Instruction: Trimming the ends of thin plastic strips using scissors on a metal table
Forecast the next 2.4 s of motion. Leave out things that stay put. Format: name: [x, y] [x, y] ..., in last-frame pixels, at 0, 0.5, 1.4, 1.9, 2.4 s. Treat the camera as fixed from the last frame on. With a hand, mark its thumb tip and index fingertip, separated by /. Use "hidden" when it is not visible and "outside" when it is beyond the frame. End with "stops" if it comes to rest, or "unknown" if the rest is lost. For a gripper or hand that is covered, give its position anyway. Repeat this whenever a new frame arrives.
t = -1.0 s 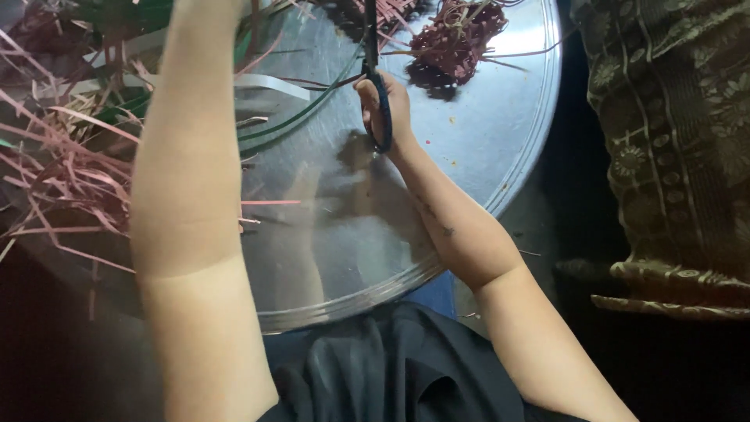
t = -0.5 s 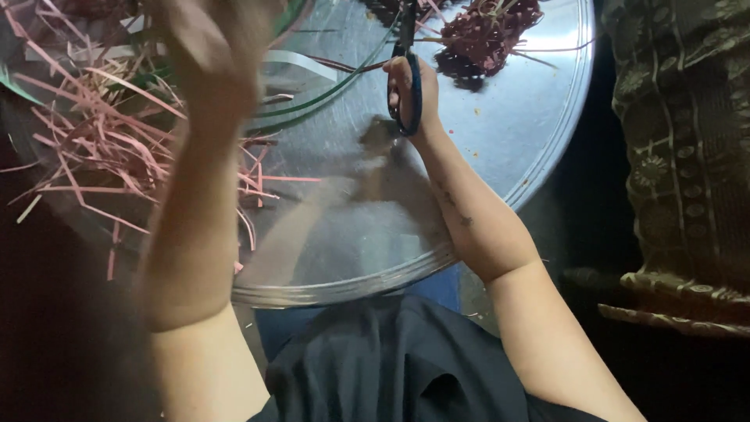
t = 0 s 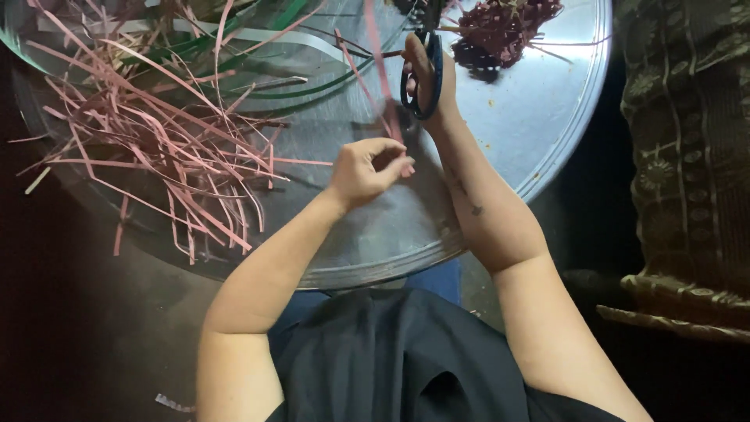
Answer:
dark-handled scissors: [427, 38] [429, 38] [424, 40] [304, 155] [297, 158]
long pink plastic strip: [381, 68] [374, 73] [286, 56] [92, 60] [134, 59]
thin pink plastic strip: [361, 82] [304, 82] stops
left hand: [404, 161]/[405, 155] [383, 149]/[371, 101] [322, 108]/[331, 101] [135, 81]/[134, 74] [169, 78]/[170, 65]
right hand: [410, 37]/[408, 61] [404, 41]/[412, 71] [397, 46]/[399, 66] [313, 188]/[307, 166] [312, 203]/[306, 170]

